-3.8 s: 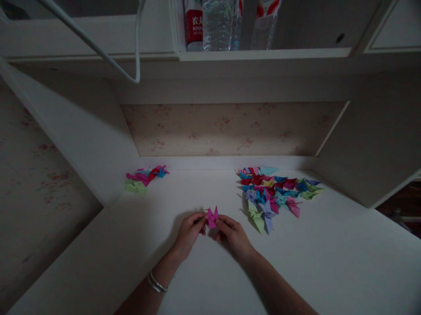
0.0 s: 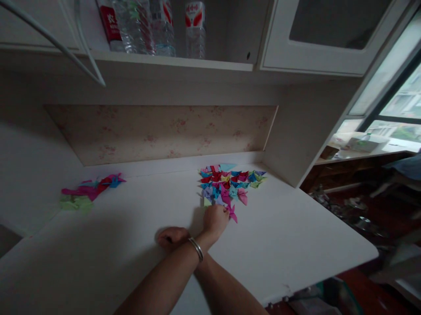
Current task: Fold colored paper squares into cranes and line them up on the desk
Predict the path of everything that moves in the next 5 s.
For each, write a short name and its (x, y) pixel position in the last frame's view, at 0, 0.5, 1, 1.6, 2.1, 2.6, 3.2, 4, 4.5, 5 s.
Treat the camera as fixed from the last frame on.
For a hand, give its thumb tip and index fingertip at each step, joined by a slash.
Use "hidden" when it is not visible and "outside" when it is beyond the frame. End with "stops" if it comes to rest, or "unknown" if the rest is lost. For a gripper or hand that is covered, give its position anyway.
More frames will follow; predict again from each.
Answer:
left hand: (232, 210)/(232, 217) (233, 216)/(234, 228) (240, 229)/(239, 223) (232, 228)/(232, 217) (230, 223)/(231, 209) (179, 211)/(184, 211) (151, 224)/(155, 229) (146, 220)/(151, 224) stops

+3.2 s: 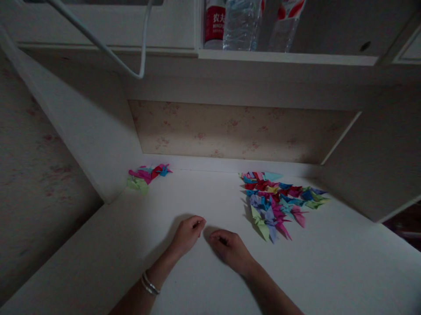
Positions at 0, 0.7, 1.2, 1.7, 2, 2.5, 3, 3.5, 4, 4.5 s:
blue paper crane: (164, 172) (164, 172) (164, 172) (167, 174) (170, 175) (202, 216) (208, 224) (214, 228) stops
left hand: (206, 220)/(207, 227) (200, 216)/(203, 220) (198, 216)/(204, 220) (199, 217)/(204, 221) (193, 208)/(196, 210) (203, 218)/(205, 214) (207, 222)/(210, 219) (211, 226)/(214, 224) stops
right hand: (214, 238)/(209, 244) (193, 198)/(191, 201) unknown

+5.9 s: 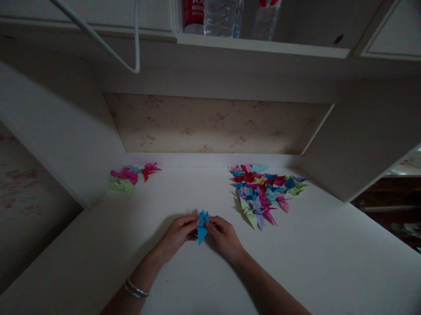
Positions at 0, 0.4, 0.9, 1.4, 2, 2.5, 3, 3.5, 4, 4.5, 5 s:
blue paper crane: (203, 226) (204, 226) (287, 208) (304, 199) (292, 200) (292, 203) stops
left hand: (201, 221)/(205, 220) (200, 221)/(203, 222) (202, 224)/(203, 226) (202, 224)/(203, 226) (204, 224)/(205, 227) (203, 226)/(204, 229) (202, 226)/(204, 229) (201, 226)/(203, 230) (201, 227)/(203, 231) (202, 225)/(202, 230) (201, 223)/(202, 226)
right hand: (207, 222)/(202, 223) (209, 223)/(205, 224) (290, 214)/(288, 221) (308, 200)/(303, 200) (296, 200)/(293, 199) unknown

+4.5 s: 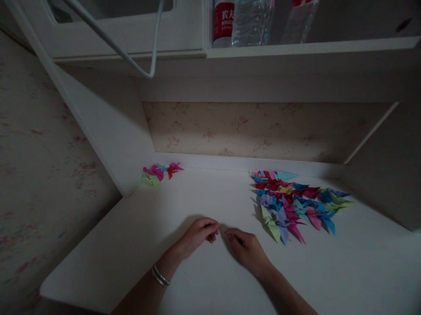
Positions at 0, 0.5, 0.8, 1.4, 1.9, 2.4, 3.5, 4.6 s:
red paper crane: (171, 171) (171, 171) (171, 171) (175, 174) (178, 176) (218, 214) (239, 238) (233, 227)
left hand: (220, 227)/(220, 232) (219, 225)/(220, 228) (204, 208)/(205, 210) unknown
right hand: (231, 236)/(223, 238) (230, 236)/(223, 239) (230, 238)/(223, 240) (232, 230)/(225, 233) (232, 230)/(226, 232) (237, 226)/(231, 225) (243, 239)/(241, 244) (238, 230)/(232, 226)

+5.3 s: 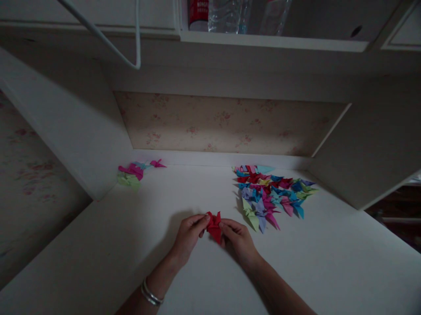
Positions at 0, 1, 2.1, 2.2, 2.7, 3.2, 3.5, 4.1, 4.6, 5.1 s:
red paper crane: (214, 226) (218, 225) (218, 222) (218, 222) (221, 227) (246, 242) (294, 238) (299, 223) (293, 220) (295, 222)
left hand: (210, 216)/(211, 228) (213, 219)/(214, 225) (213, 218)/(214, 225) (213, 218)/(214, 225) (216, 221)/(216, 224) (240, 238)/(238, 241) (283, 234)/(281, 239) (292, 219)/(288, 224) (286, 217)/(280, 220) (275, 227)/(273, 239)
right hand: (220, 223)/(214, 224) (223, 220)/(218, 222) (224, 220)/(219, 222) (224, 220)/(219, 222) (226, 222)/(221, 224) (282, 260)/(272, 260) (283, 267)/(271, 271) (281, 271)/(272, 277) stops

